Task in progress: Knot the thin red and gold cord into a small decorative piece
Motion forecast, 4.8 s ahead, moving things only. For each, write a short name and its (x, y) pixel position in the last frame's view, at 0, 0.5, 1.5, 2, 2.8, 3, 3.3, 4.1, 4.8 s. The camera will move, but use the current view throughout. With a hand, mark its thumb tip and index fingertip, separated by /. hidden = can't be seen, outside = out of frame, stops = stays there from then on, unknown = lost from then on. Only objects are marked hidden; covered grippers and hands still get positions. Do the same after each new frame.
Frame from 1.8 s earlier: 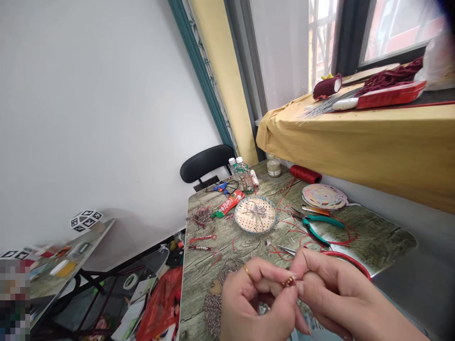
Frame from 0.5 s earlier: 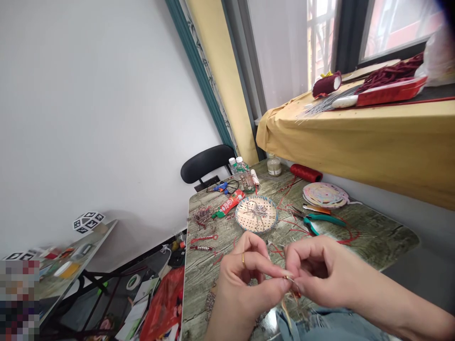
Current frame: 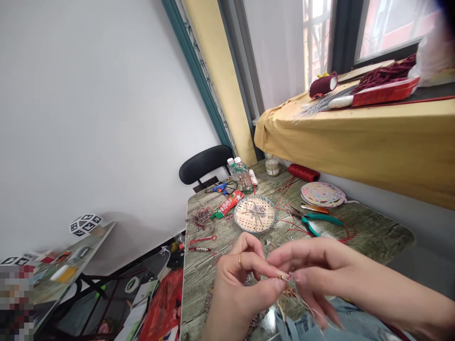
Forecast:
red and gold knotted cord: (287, 278) (283, 282) (285, 278) (282, 263) (278, 268) (279, 267) (282, 271) (282, 263) (284, 265)
left hand: (286, 282)/(286, 279) (282, 285)/(282, 281) (281, 274)/(285, 282) (282, 266)/(271, 252) (274, 263)/(275, 265) (275, 262)/(280, 266) (276, 264)/(281, 268) (273, 262)/(284, 262) (279, 263)/(288, 267)
right hand: (286, 276)/(266, 274) (303, 237)/(289, 237) (281, 274)/(288, 292) (274, 260)/(292, 275) (284, 248)/(267, 249) (277, 293)/(265, 279) (277, 284)/(288, 290) (278, 255)/(293, 277) (274, 269)/(287, 285)

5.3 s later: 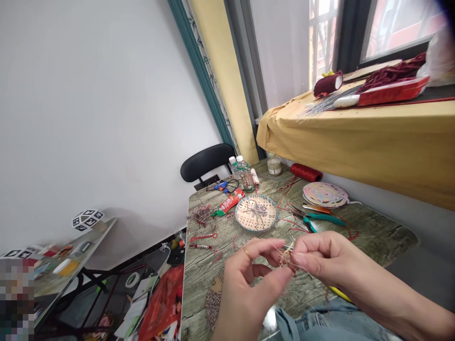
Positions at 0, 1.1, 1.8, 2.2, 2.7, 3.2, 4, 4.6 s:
red and gold knotted cord: (287, 257) (286, 251) (291, 253) (294, 249) (292, 248) (292, 246) (291, 245) (288, 245)
left hand: (287, 266)/(283, 245) (278, 264)/(283, 264) (303, 257)/(299, 266) (295, 268)/(310, 299) (294, 253)/(290, 257) (292, 251)/(288, 252) (282, 256)/(290, 257) (255, 245)/(267, 250)
right hand: (286, 252)/(309, 277) (288, 241)/(301, 270) (292, 246)/(297, 270) (292, 239)/(296, 261) (292, 242)/(289, 257) (293, 241)/(290, 255) (290, 239)/(292, 256) (287, 234)/(298, 264)

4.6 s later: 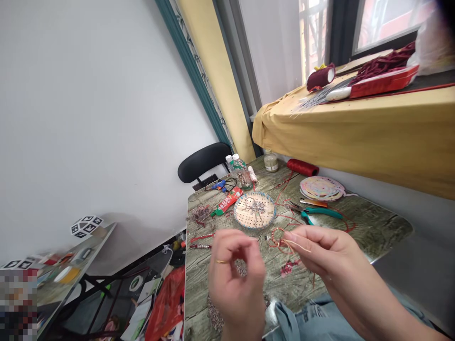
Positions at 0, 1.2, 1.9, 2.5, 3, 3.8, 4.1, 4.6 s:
red and gold knotted cord: (280, 242) (281, 247) (285, 246) (285, 246) (285, 246) (284, 250) stops
left hand: (248, 243)/(259, 248) (284, 247)/(272, 244) (307, 274)/(298, 299) (289, 252)/(290, 254) unknown
right hand: (279, 231)/(291, 259) (280, 239)/(296, 266) (284, 230)/(298, 264) (286, 234)/(290, 259) (285, 226)/(300, 258) (280, 236)/(300, 269) (280, 240)/(300, 269) (282, 234)/(304, 267)

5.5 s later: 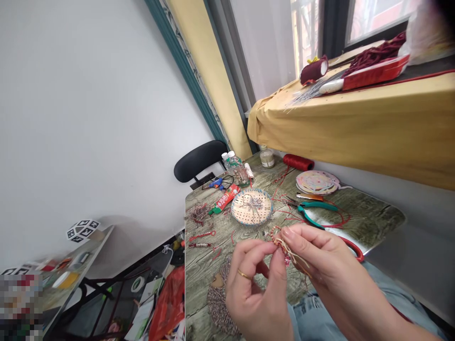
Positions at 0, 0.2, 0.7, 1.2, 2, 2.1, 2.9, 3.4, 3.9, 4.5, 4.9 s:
left hand: (273, 250)/(280, 248) (272, 250)/(280, 250) (270, 257)/(282, 265) (272, 249)/(281, 248) (270, 249)/(279, 249) (271, 249)/(281, 255) (271, 250)/(275, 247) (282, 266)/(283, 284) (280, 249)/(285, 254) (267, 243)/(265, 239) (276, 243)/(268, 240)
right hand: (277, 228)/(288, 256) (276, 229)/(286, 256) (277, 224)/(296, 255) (273, 226)/(282, 253) (272, 230)/(275, 247) (271, 233)/(275, 250) (276, 227)/(279, 250) (276, 226)/(291, 255) (275, 227)/(284, 252) (272, 227)/(276, 247) (272, 228)/(271, 245)

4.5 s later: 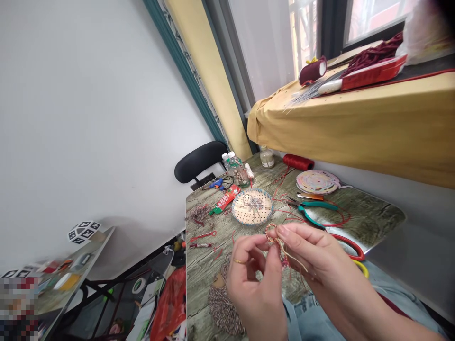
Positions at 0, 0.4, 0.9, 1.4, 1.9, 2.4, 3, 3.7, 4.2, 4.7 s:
left hand: (266, 242)/(264, 239) (275, 242)/(268, 239) (270, 249)/(277, 261) (259, 246)/(263, 275) (281, 247)/(277, 254) (323, 312)/(310, 313) (295, 237)/(288, 246) (292, 246)/(277, 230) (281, 236)/(282, 236) (271, 233)/(269, 244)
right hand: (271, 226)/(276, 246) (271, 227)/(270, 244) (272, 227)/(282, 254) (275, 226)/(285, 255) (275, 227)/(286, 256) (276, 224)/(283, 249) (275, 230)/(283, 261) (280, 220)/(281, 245) (277, 223)/(278, 246) (276, 234)/(287, 260)

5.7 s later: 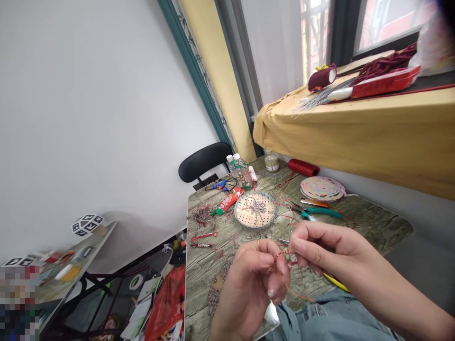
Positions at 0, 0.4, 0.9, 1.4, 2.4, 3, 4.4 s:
red and gold knotted cord: (286, 255) (288, 253) (279, 246) (282, 251) (280, 258) (278, 258) (272, 260)
left hand: (282, 258)/(285, 273) (292, 247)/(298, 269) (279, 240)/(286, 253) (285, 244)/(282, 252) (285, 252)/(281, 264) (281, 250)/(279, 262) (272, 253)/(273, 264)
right hand: (285, 240)/(298, 263) (285, 238)/(296, 265) (291, 247)/(300, 279) (278, 254)/(291, 292) (273, 275)/(289, 276) (275, 275)/(281, 274) (273, 256)/(281, 302)

